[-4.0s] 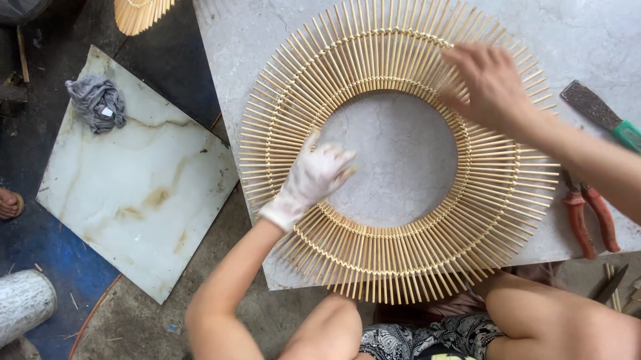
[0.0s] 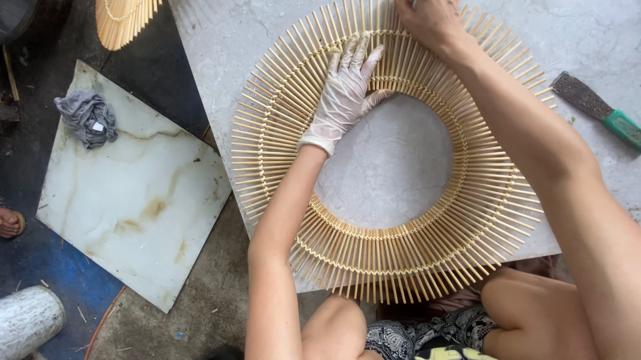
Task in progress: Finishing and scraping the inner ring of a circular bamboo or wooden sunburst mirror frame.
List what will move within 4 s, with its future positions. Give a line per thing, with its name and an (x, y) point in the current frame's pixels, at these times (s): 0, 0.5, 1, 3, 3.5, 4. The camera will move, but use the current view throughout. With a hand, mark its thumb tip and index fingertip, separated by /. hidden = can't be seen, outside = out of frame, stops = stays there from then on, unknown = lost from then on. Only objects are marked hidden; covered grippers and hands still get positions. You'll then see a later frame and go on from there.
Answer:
left hand: (394, 95)/(378, 42) (400, 103)/(387, 46) (400, 97)/(389, 42) (365, 97)/(342, 51) (374, 101)/(350, 53) (374, 98)/(354, 54)
right hand: outside/(401, 2) outside/(414, 6) outside/(424, 4) unknown

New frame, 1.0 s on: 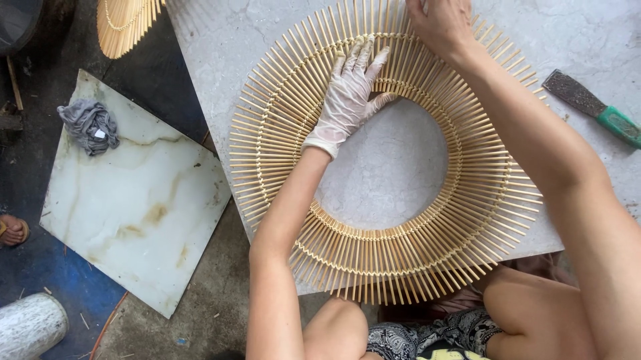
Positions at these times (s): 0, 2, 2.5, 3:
left hand: (397, 98)/(385, 45) (362, 99)/(338, 54) (371, 103)/(346, 56) (371, 101)/(350, 57)

